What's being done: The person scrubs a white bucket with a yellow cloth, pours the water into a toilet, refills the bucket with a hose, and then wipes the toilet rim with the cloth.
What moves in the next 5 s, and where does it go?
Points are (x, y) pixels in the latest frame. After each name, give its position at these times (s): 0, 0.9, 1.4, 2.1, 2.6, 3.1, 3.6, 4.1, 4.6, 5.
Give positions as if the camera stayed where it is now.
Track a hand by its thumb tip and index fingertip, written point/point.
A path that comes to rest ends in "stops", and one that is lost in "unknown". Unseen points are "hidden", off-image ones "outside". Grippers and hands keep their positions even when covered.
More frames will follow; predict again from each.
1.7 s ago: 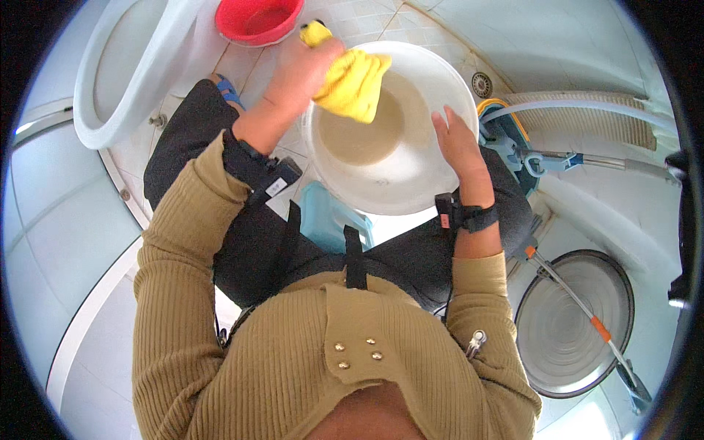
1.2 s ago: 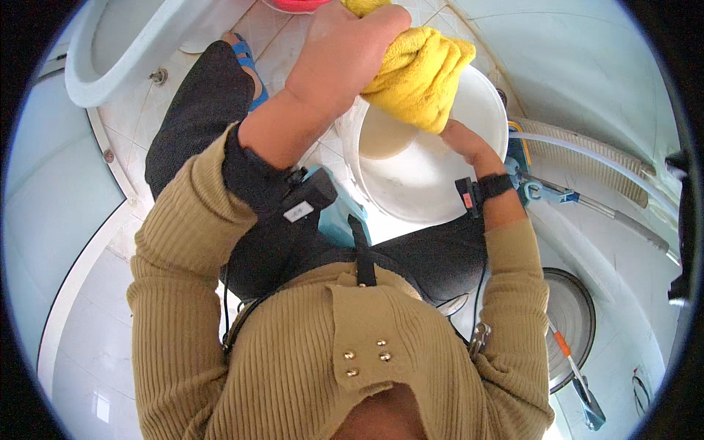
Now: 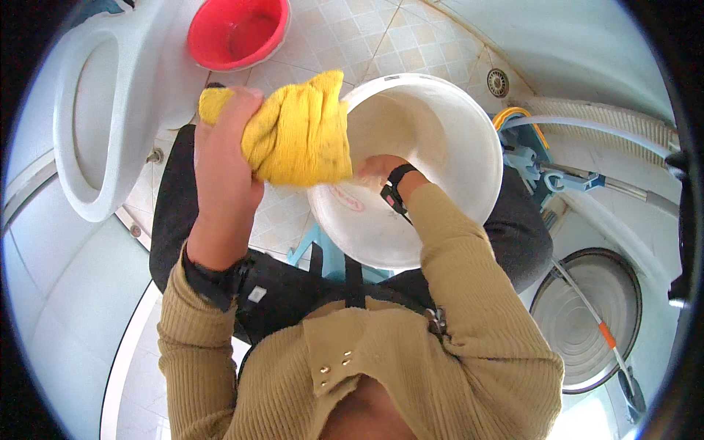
white Henkel bucket: (405, 170) (426, 150) (362, 171) (69, 297) (76, 272) (90, 280) (97, 291) (113, 304) (124, 313) (131, 320)
yellow cloth with black trim: (293, 132) (298, 147) (239, 223) (166, 294) (182, 341) (181, 360) (183, 367) (189, 374) (192, 382) (196, 387)
left hand: (264, 110)/(265, 96) (257, 140)/(270, 133) (200, 213)/(213, 208) (140, 303)/(145, 293) (159, 352)/(162, 342) (159, 375)/(158, 361) (163, 383)/(160, 368) (169, 390)/(165, 376) (175, 399)/(168, 385) (180, 403)/(170, 388)
right hand: (361, 168)/(364, 166) (352, 191)/(366, 179) (396, 126)/(418, 125) unknown

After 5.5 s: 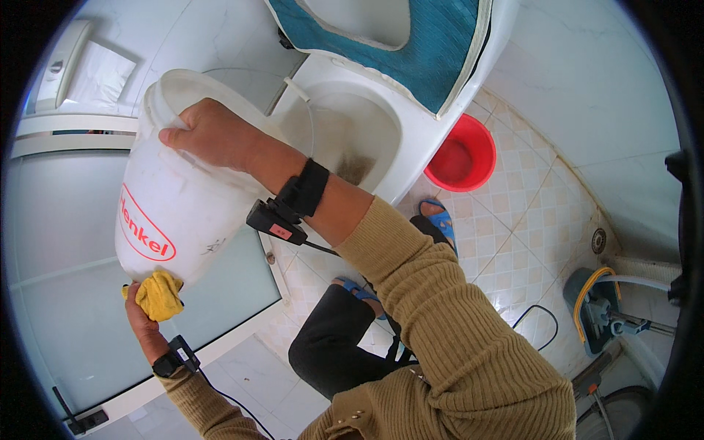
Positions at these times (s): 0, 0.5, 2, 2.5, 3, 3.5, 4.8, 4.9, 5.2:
white Henkel bucket: (196, 181) (184, 197) (201, 231) (172, 244) (589, 133) (503, 66) (466, 42) stops
yellow cloth with black trim: (158, 296) (146, 306) (179, 321) (283, 305) (393, 138) (465, 31) (435, 44) stops
translucent striped hose: (634, 280) (634, 280) (634, 280) (634, 280) (634, 280) (634, 280) (604, 73) (605, 80) (636, 73)
left hand: (135, 283)/(141, 274) (122, 296)/(126, 283) (148, 312)/(149, 300) (251, 268)/(264, 256) (371, 84)/(387, 86) (460, 15)/(461, 24) (446, 27)/(442, 32) stops
right hand: (167, 138)/(190, 148) (179, 149)/(194, 162) (180, 198)/(195, 208) unknown

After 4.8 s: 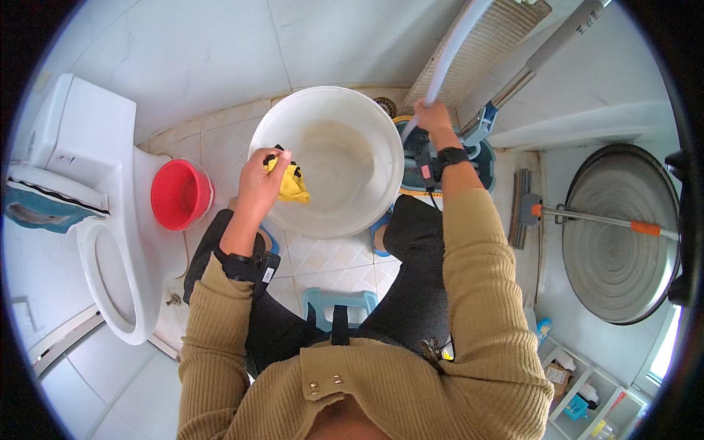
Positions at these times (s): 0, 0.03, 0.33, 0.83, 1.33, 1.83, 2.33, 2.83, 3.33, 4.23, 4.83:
white Henkel bucket: (327, 162) (327, 162) (327, 162) (327, 162) (327, 162) (327, 162) (327, 162) (364, 205) (378, 201) (382, 226) (373, 208)
yellow cloth with black trim: (289, 180) (289, 180) (294, 187) (300, 194) (317, 205) (339, 230) stops
translucent striped hose: (448, 57) (448, 61) (507, 68) (545, 141) (457, 52) (452, 146) stops
left hand: (287, 154)/(279, 154) (287, 153)/(279, 153) (294, 154)/(282, 156) (304, 158)/(294, 161) (323, 176)/(311, 176) (340, 186)/(330, 187) (348, 183)/(338, 184) (327, 168)/(316, 162) (325, 174)/(295, 165) (370, 223)/(356, 219) (366, 253)/(354, 246)
right hand: (412, 102)/(419, 105) (420, 101)/(429, 106) (485, 93)/(485, 91) (487, 105)/(484, 102) (368, 155)/(376, 151) (532, 60)/(535, 49) unknown

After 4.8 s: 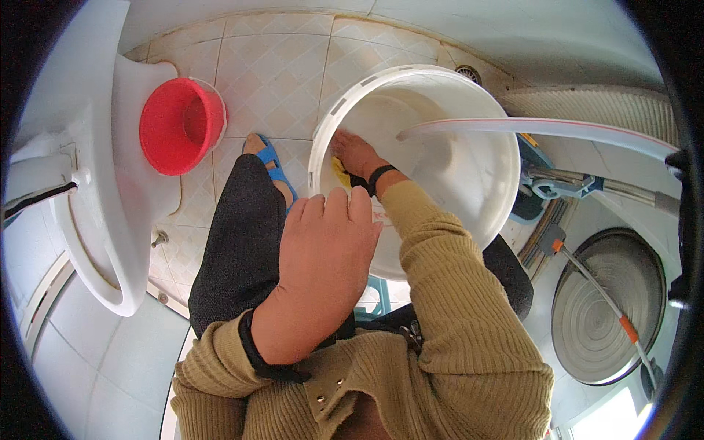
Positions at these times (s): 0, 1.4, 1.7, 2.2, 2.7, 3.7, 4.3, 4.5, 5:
yellow cloth with black trim: (345, 175) (345, 175) (345, 175) (345, 175) (371, 190) (377, 157) (376, 137) (380, 154) (368, 145)
left hand: (373, 229)/(357, 215) (334, 202)/(320, 156) (336, 202)/(321, 155) (337, 203)/(324, 156) (333, 199)/(321, 154) (325, 167)/(312, 113) stops
right hand: (337, 150)/(334, 139) (341, 123)/(359, 102) (338, 124)/(344, 111) (367, 114)/(374, 101) (353, 172)/(346, 154) (335, 159)/(336, 156) (338, 129)/(340, 127) (340, 168)/(340, 166) (340, 132)/(341, 125)

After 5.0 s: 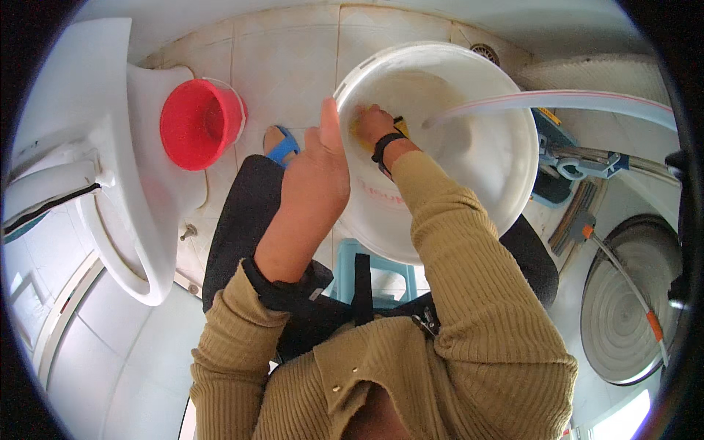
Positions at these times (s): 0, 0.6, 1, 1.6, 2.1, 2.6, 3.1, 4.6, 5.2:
yellow cloth with black trim: (378, 128) (380, 139) (378, 139) (374, 140) (406, 97) (419, 136) (406, 105) (381, 138) (381, 138)
right hand: (360, 119)/(361, 112) (357, 133)/(358, 115) (360, 132)/(359, 113) (358, 134)/(356, 111) (406, 89)/(411, 87) (405, 154)/(405, 152) (403, 121)/(404, 99) (424, 142)/(428, 134) (429, 150)/(433, 144)

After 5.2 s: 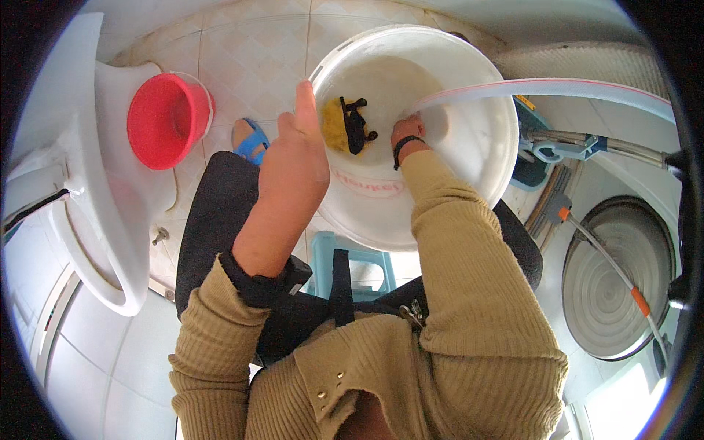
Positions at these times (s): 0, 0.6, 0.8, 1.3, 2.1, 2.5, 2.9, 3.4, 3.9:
white Henkel bucket: (411, 137) (405, 137) (405, 138) (401, 137) (400, 138) (409, 141) (410, 133) (407, 121) (414, 122)
left hand: (315, 132)/(303, 89) (319, 133)/(304, 82) (319, 134)/(304, 82) (320, 133)/(305, 84) (322, 139)/(306, 84) (320, 129)/(305, 80) (323, 121)/(301, 71) (328, 109)/(306, 60) (323, 87)/(313, 63)
right hand: (400, 138)/(404, 132) (389, 147)/(393, 146) (382, 154)/(386, 150) (375, 156)/(377, 155) (382, 159)/(386, 157) (373, 144)/(374, 141) (437, 79)/(435, 57) unknown

